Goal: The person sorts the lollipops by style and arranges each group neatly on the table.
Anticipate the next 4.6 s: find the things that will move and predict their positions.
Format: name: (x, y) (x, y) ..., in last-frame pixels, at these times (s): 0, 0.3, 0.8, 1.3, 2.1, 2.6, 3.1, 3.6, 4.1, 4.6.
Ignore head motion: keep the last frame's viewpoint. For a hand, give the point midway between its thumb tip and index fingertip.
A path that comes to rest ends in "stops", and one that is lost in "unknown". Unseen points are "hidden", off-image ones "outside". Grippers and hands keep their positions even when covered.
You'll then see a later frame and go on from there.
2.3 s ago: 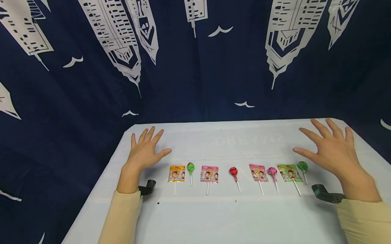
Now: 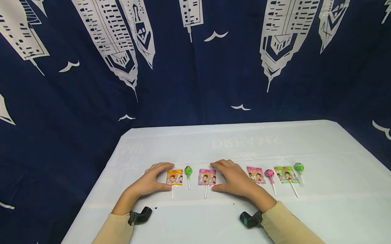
flat lollipop in orange wrapper: (175, 178) (175, 178) (174, 178) (174, 177) (170, 167) (168, 151) (171, 142) (181, 151) (181, 150) (175, 146)
left hand: (178, 177) (178, 177) (177, 178) (177, 178) (174, 168) (170, 152) (174, 143) (178, 145) (184, 150) (178, 147)

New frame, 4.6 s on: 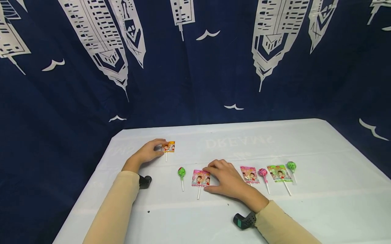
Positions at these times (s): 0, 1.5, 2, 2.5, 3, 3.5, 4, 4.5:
flat lollipop in pink wrapper: (201, 178) (204, 167) (197, 155) (188, 150) (183, 146) stops
right hand: (208, 179) (208, 166) (201, 155) (194, 149) (188, 146) stops

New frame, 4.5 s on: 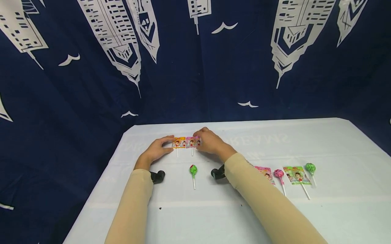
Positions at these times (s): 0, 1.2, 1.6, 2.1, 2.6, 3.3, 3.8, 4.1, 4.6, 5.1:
flat lollipop in pink wrapper: (266, 174) (266, 174) (266, 174) (266, 174) (258, 173) (258, 171) (259, 170) (258, 169) (258, 168) (255, 151)
right hand: (199, 142) (250, 148) (260, 165) (266, 175) (264, 176) (264, 176) (264, 176) (263, 175) (265, 174) (263, 158)

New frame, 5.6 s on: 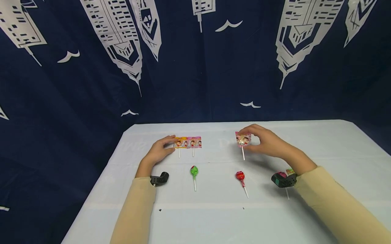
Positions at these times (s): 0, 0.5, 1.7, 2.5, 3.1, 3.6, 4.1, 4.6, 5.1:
flat lollipop in pink wrapper: (243, 139) (226, 136) (206, 142) stops
right hand: (246, 141) (228, 137) (210, 142) (209, 143) (210, 141) (222, 133) (246, 138) (276, 156) (297, 172)

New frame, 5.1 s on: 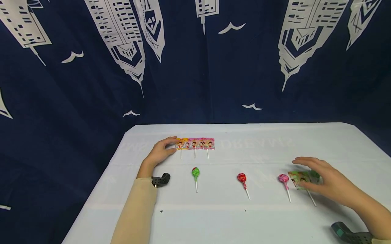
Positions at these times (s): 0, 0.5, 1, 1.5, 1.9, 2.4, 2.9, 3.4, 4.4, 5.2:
flat lollipop in green wrapper: (302, 180) (302, 180) (303, 181) (303, 181) (301, 179) (303, 169) (284, 151) (254, 139) (224, 142) (221, 142)
right hand: (300, 174) (303, 181) (303, 182) (303, 181) (301, 179) (303, 170) (285, 152) (256, 140) (225, 142) (223, 144)

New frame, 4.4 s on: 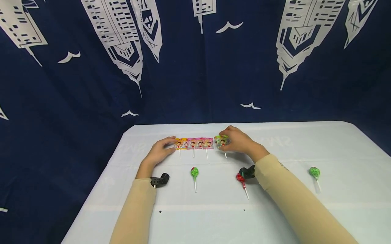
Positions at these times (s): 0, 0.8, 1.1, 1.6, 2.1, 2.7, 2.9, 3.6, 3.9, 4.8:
right hand: (224, 142) (221, 143) (221, 144) (221, 143) (222, 141) (224, 140) (228, 144) (240, 166) (238, 171) (240, 175)

